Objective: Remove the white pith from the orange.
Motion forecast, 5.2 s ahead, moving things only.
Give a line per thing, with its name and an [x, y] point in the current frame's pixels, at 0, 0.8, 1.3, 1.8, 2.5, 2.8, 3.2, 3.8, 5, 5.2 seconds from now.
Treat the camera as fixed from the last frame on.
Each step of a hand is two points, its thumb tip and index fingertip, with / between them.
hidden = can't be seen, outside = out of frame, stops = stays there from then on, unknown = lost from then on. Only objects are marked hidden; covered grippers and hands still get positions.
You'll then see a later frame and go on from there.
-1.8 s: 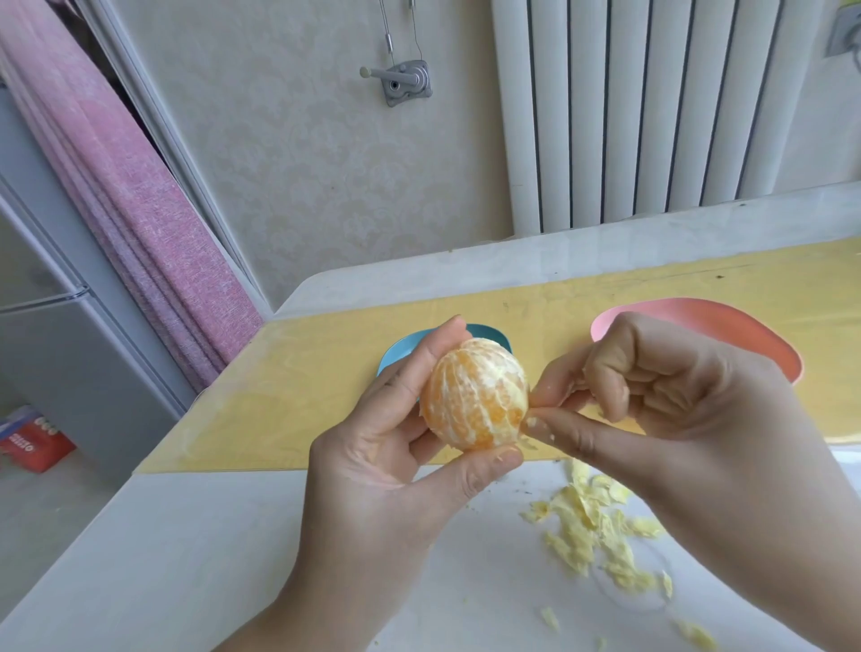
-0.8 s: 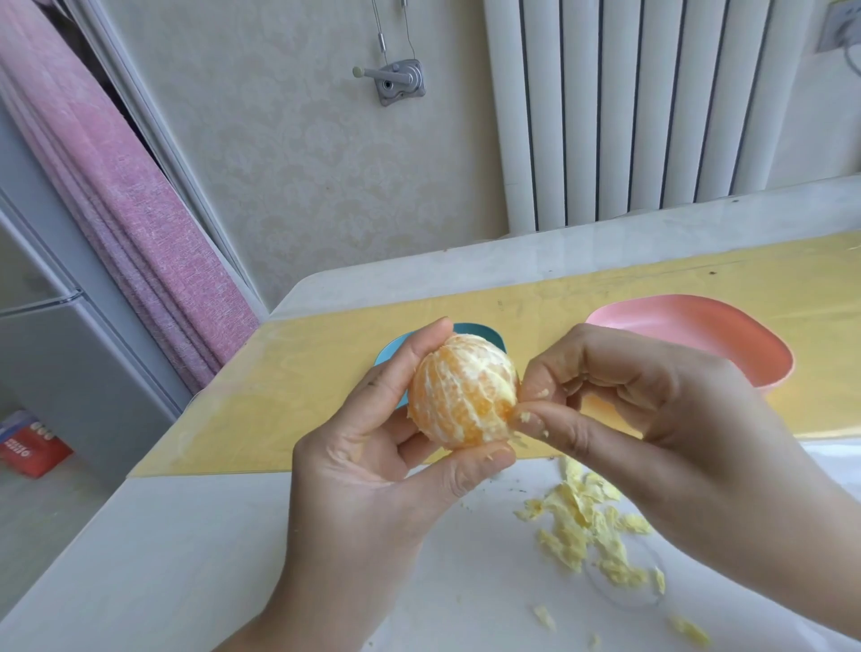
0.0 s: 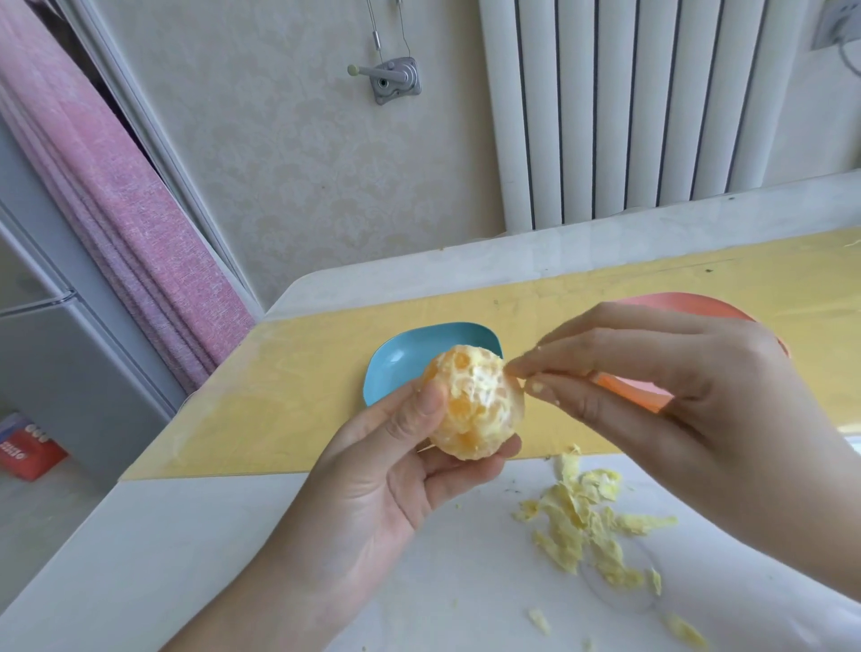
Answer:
peeled orange: [472, 402] [497, 446] [492, 431] [491, 438] [495, 439] [497, 434] [478, 415] [441, 402] [476, 429] [482, 444]
left hand: [457, 395]/[495, 371] [497, 422]/[521, 438] [487, 420]/[516, 393] [506, 445]/[505, 376] [512, 465]/[504, 367] [495, 437]/[511, 371] [466, 404]/[506, 388] [423, 370]/[490, 383] [438, 380]/[512, 405] [461, 385]/[524, 426]
right hand: [533, 384]/[509, 375] [542, 407]/[537, 408] [534, 410]/[506, 396] [529, 425]/[516, 425] [543, 416]/[534, 430] [565, 392]/[527, 388] [578, 372]/[565, 338] [553, 407]/[584, 432] [532, 429]/[504, 391] [525, 450]/[492, 423]

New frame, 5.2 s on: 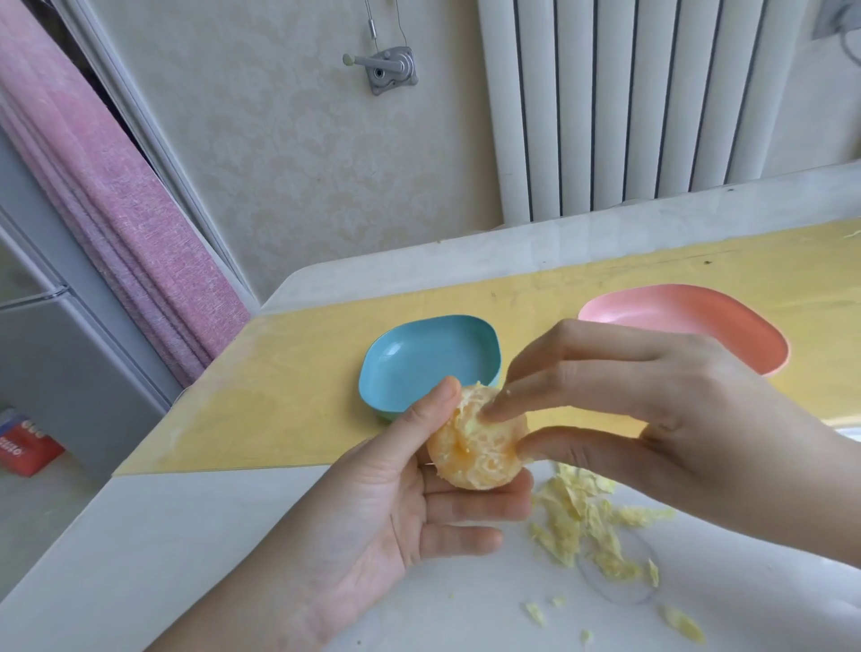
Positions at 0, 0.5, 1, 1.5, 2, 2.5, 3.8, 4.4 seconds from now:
peeled orange: [478, 437] [481, 459] [484, 455] hidden hidden hidden [466, 415] [464, 408]
left hand: [456, 377]/[521, 418] [474, 409]/[528, 453] [472, 409]/[533, 458] unknown
right hand: [521, 443]/[488, 416] [521, 451]/[520, 446] [526, 430]/[522, 433] unknown

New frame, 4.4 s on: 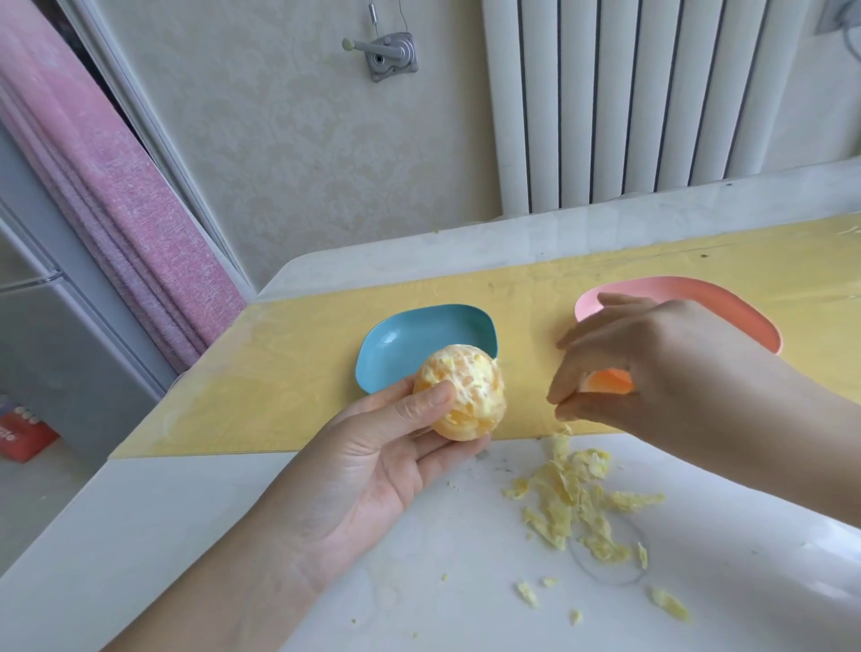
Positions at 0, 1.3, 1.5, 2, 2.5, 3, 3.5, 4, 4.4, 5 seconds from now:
peeled orange: [460, 393] [458, 385] [472, 399] [474, 398] [474, 396] [484, 408] [458, 380] [463, 389] [472, 399] [476, 402]
left hand: [468, 401]/[489, 374] [432, 384]/[484, 355] [446, 403]/[497, 368] [455, 408]/[500, 372] [458, 403]/[494, 373] [481, 423]/[515, 375] [460, 397]/[477, 355] [477, 432]/[465, 344] [489, 440]/[479, 354] [509, 459]/[485, 352]
right hand: [559, 433]/[560, 425] [527, 403]/[493, 344] [522, 391]/[494, 357] [525, 379]/[520, 381] [519, 400]/[484, 349] [535, 393]/[536, 396] [518, 401]/[499, 399] [562, 387]/[555, 394] [524, 394]/[498, 371] [527, 414]/[528, 409]

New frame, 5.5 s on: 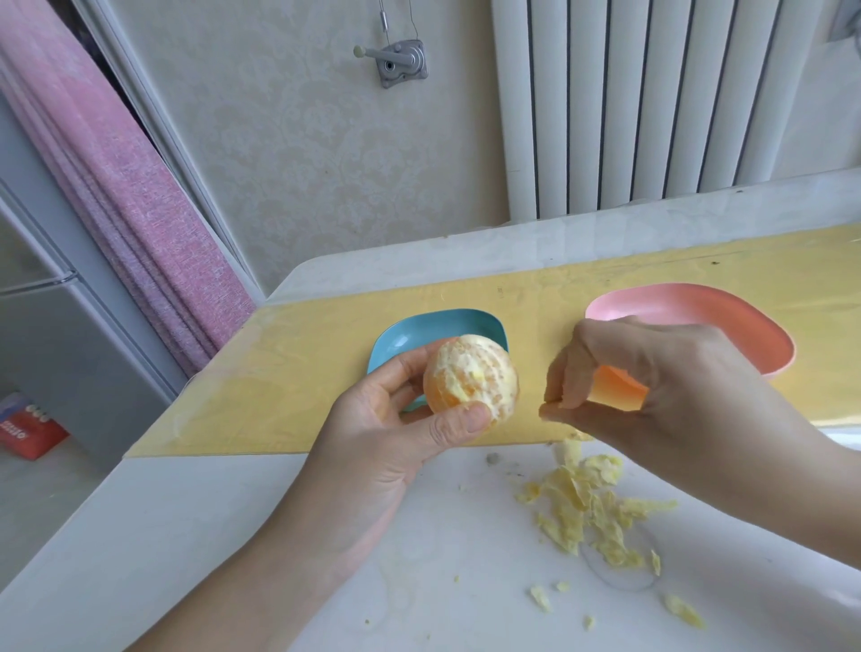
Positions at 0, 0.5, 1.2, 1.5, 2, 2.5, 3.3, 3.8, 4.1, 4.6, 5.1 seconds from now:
peeled orange: [471, 383] [474, 393] [493, 412] [491, 413] [484, 406] [477, 407] [459, 391] [461, 389] [464, 398] [476, 404] [479, 400]
left hand: [481, 424]/[477, 355] [503, 436]/[484, 363] [518, 449]/[510, 381] [522, 426]/[506, 380] [527, 455]/[509, 376] [534, 466]/[499, 375] [511, 453]/[477, 360] [517, 448]/[484, 350] [504, 453]/[484, 345] [492, 454]/[493, 334] [529, 466]/[492, 342]
right hand: [541, 419]/[569, 409] [542, 391]/[529, 375] [533, 415]/[528, 409] [532, 422]/[543, 398] [527, 419]/[566, 396] [516, 413]/[588, 411] [527, 401]/[569, 377] [554, 443]/[567, 420] [562, 429]/[562, 424] [544, 433]/[511, 357] [538, 408]/[549, 388]

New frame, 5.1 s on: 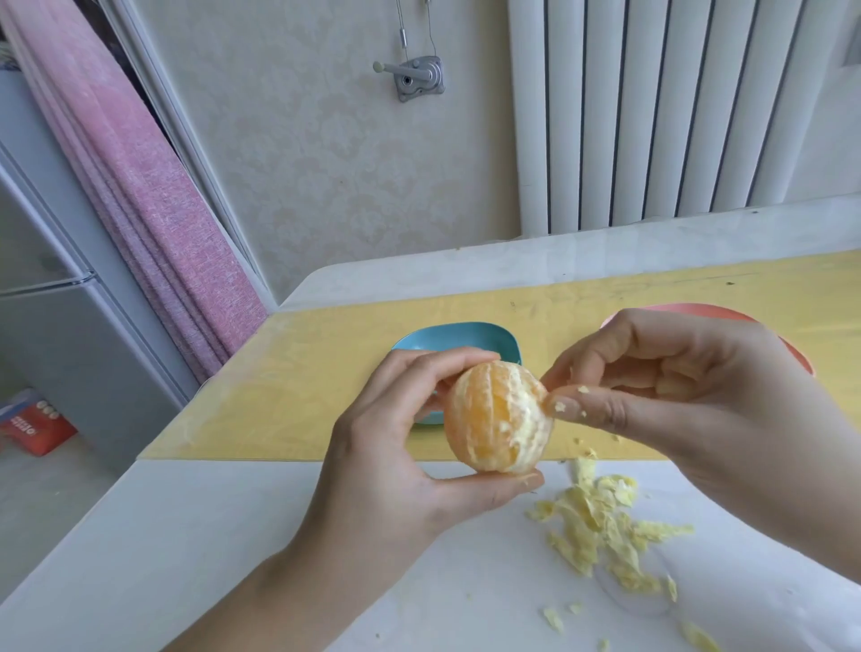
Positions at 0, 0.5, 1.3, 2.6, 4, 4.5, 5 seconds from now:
peeled orange: [498, 417] [480, 401] [487, 416] [511, 436] [483, 422] [480, 426] [482, 416]
left hand: [548, 485]/[512, 359] [519, 436]/[518, 394] [542, 476]/[517, 380] [570, 507]/[539, 396] [537, 473]/[499, 384] [537, 476]/[491, 380] [539, 472]/[494, 374]
right hand: [562, 429]/[570, 408] [593, 409]/[597, 406] [557, 404]/[539, 403] [561, 413]/[566, 423] [531, 454]/[510, 438] [541, 459]/[536, 464] [542, 424]/[529, 398]

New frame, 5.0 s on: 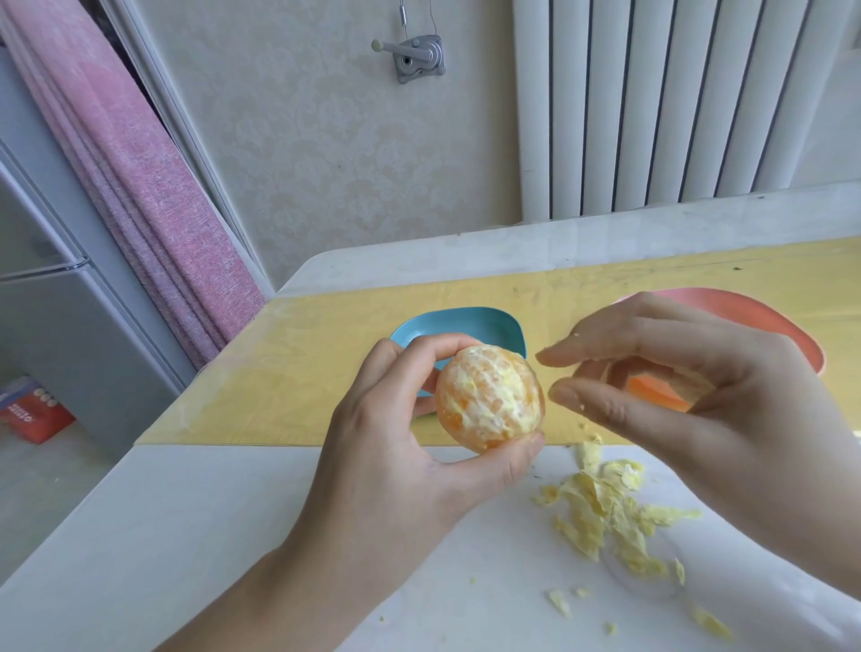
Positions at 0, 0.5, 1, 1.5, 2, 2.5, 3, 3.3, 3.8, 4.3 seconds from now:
left hand: [549, 454]/[502, 356] [545, 452]/[498, 350] [546, 452]/[496, 347] [531, 447]/[496, 350] [552, 470]/[513, 364] unknown
right hand: [554, 405]/[540, 378] [549, 445]/[537, 417] [544, 467]/[547, 459] [538, 413]/[601, 414] [555, 403]/[564, 393] unknown

